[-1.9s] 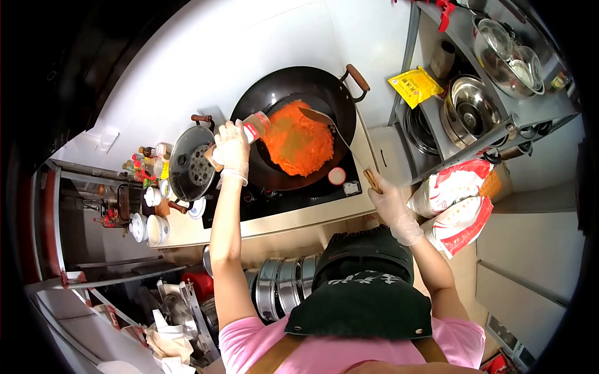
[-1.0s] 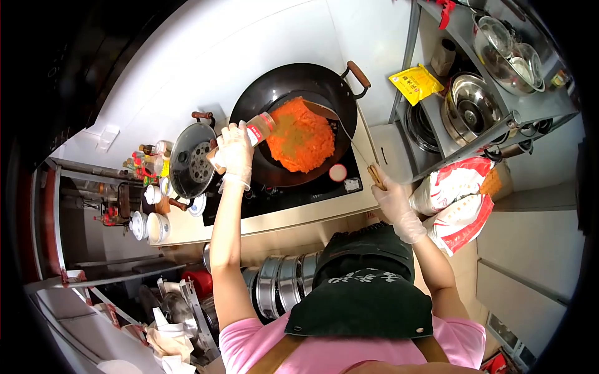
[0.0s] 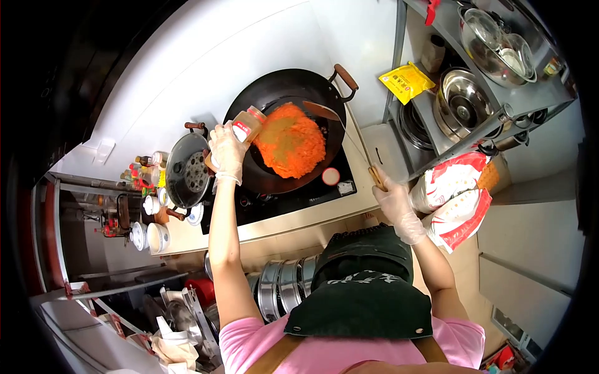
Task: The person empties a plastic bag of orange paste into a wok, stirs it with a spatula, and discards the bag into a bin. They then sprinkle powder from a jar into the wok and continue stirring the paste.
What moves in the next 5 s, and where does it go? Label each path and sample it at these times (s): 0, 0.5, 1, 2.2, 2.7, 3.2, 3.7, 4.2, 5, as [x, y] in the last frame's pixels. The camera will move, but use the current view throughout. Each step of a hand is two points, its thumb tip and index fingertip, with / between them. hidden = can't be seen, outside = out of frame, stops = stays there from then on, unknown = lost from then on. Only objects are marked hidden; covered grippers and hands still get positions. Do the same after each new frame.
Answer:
clear spice jar of brown powder: [237, 137] [221, 156] [213, 218] [215, 257] [221, 260] [221, 243] [217, 251] [218, 263] [218, 265]
metal spatula with wooden handle: [352, 143] [336, 143] [305, 131] [312, 96] [295, 123] [299, 143] [291, 135] [293, 127] [297, 125]
left hand: [244, 142]/[230, 121] [231, 158]/[205, 145] [225, 224]/[200, 212] [225, 263]/[205, 256] [230, 265]/[211, 258] [231, 249]/[211, 239] [227, 258]/[207, 247] [225, 269]/[208, 260] [225, 269]/[209, 263]
right hand: [376, 189]/[378, 165] [375, 176]/[362, 150] [328, 136]/[323, 128] [331, 90]/[340, 96] [309, 131]/[303, 124] [341, 154]/[317, 139] [321, 142]/[306, 130] [315, 133]/[317, 122] [310, 137]/[307, 131]

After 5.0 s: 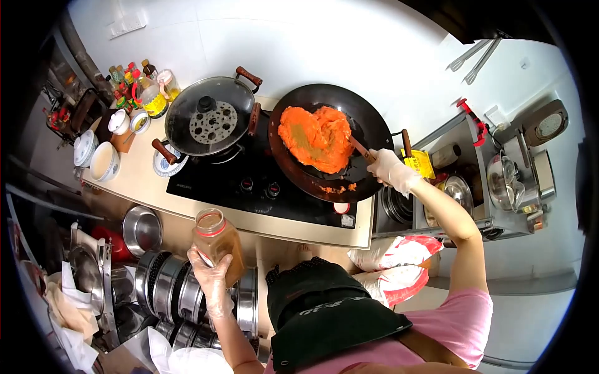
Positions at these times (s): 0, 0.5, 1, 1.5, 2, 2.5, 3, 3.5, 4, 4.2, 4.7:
clear spice jar of brown powder: [219, 247] [217, 250] [219, 233] [296, 143] [325, 127] [323, 125] [325, 120] [317, 119] [316, 126] [298, 147] [303, 186]
metal spatula with wooden handle: [364, 151] [366, 178] [374, 165] [378, 179] [384, 180] [385, 180] [384, 183] [384, 180] [373, 174] [381, 185] [381, 185]
left hand: [229, 256]/[204, 238] [228, 260]/[201, 241] [231, 248]/[203, 222] [294, 161]/[290, 125] [319, 137]/[330, 114] [319, 129]/[330, 110] [321, 117]/[331, 105] [321, 127]/[314, 97] [324, 134]/[301, 101] [301, 159]/[281, 129] [307, 199]/[287, 173]
right hand: [371, 168]/[368, 161] [385, 214]/[382, 191] [396, 190]/[391, 171] [391, 205]/[390, 189] [395, 207]/[393, 190] [395, 209]/[394, 192] [392, 212]/[393, 193] [394, 214]/[393, 194] [386, 201]/[384, 184] [387, 218]/[390, 206] [334, 213]/[344, 198]

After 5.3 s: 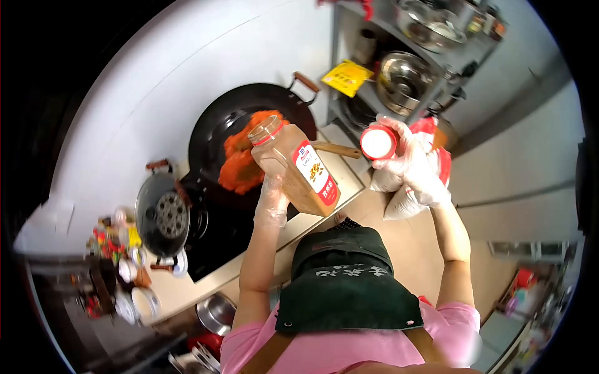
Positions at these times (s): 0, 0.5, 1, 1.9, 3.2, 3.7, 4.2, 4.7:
clear spice jar of brown powder: [296, 166] [411, 164] [449, 154] [467, 178] [461, 160] [465, 176] [471, 156] [470, 178]
red jar lid: [378, 143] [456, 148] [479, 146] [488, 164] [480, 153] [491, 163] [492, 151] [510, 161]
left hand: [279, 176]/[286, 147] [406, 177]/[403, 143] [439, 167]/[438, 136] [460, 183]/[459, 166] [451, 174]/[451, 144] [458, 183]/[457, 155] [461, 173]/[464, 142] [469, 169]/[470, 180]
right hand: [373, 165]/[380, 118] [451, 169]/[451, 127] [476, 165]/[467, 130] [476, 173]/[476, 154] [476, 155]/[471, 145] [481, 165]/[478, 152] [481, 151]/[479, 145] [495, 190]/[483, 164]

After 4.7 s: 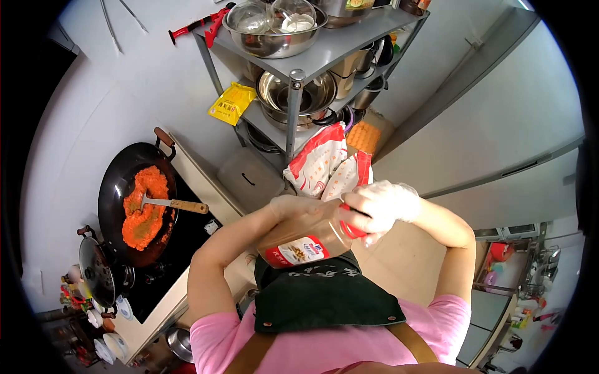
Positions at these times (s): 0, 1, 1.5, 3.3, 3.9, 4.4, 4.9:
clear spice jar of brown powder: [307, 237] [325, 181] [324, 208] [245, 76] [245, 67] stops
red jar lid: [353, 223] [352, 176] [352, 197] [254, 63] [240, 52] stops
metal spatula with wooden handle: [169, 203] [169, 203] [169, 203] [169, 203] [160, 204] [138, 216] [139, 199]
left hand: [320, 216]/[344, 218] [329, 200]/[322, 160] [333, 217]/[331, 179] [233, 94]/[231, 93] [126, 262]/[125, 258] [102, 252]/[101, 249] [110, 252]/[106, 249]
right hand: [359, 246]/[340, 207] [351, 198]/[350, 160] [351, 197]/[344, 180] [351, 220]/[351, 216] [193, 216]/[175, 203] [163, 232]/[142, 222] [151, 217]/[142, 203]

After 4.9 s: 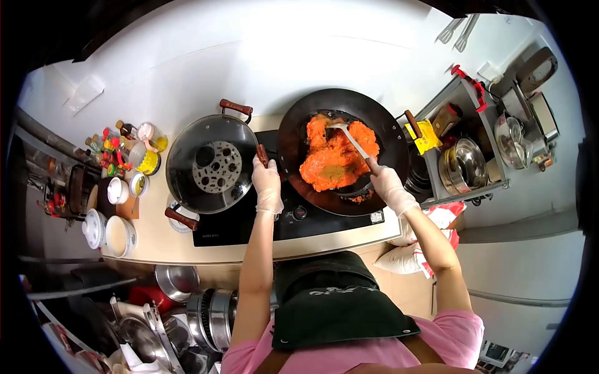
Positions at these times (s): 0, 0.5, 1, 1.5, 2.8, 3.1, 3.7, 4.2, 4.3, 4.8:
metal spatula with wooden handle: [358, 148] [380, 155] [367, 153] [350, 150] [351, 160] [361, 161] [361, 154] [354, 155] [358, 152] [359, 163]
left hand: [269, 159]/[260, 152] [269, 160]/[260, 153] [275, 158]/[271, 159] stops
right hand: [374, 176]/[371, 157] [405, 181]/[394, 161] [390, 193]/[386, 167] [359, 181]/[362, 164] [368, 188]/[362, 168] [382, 197]/[379, 170] [377, 187]/[379, 164] [366, 182]/[367, 164] [370, 179]/[371, 166] [376, 190]/[368, 169]

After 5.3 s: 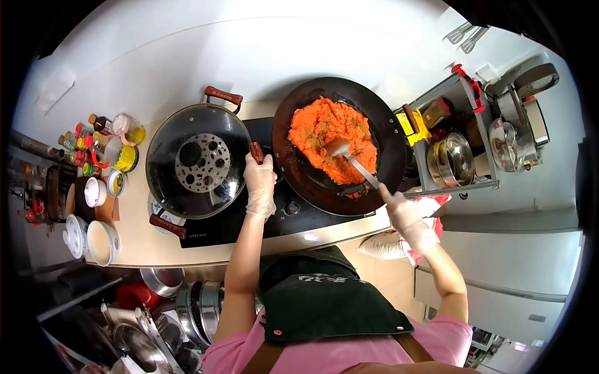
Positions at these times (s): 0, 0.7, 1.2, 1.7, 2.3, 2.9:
metal spatula with wooden handle: [363, 171] [413, 168] [369, 150] [381, 195] [379, 179] [420, 162]
right hand: [393, 205]/[380, 184] [434, 181]/[426, 182] [385, 180]/[380, 161] [409, 230]/[402, 209] [404, 212]/[395, 192] [438, 190]/[430, 185]

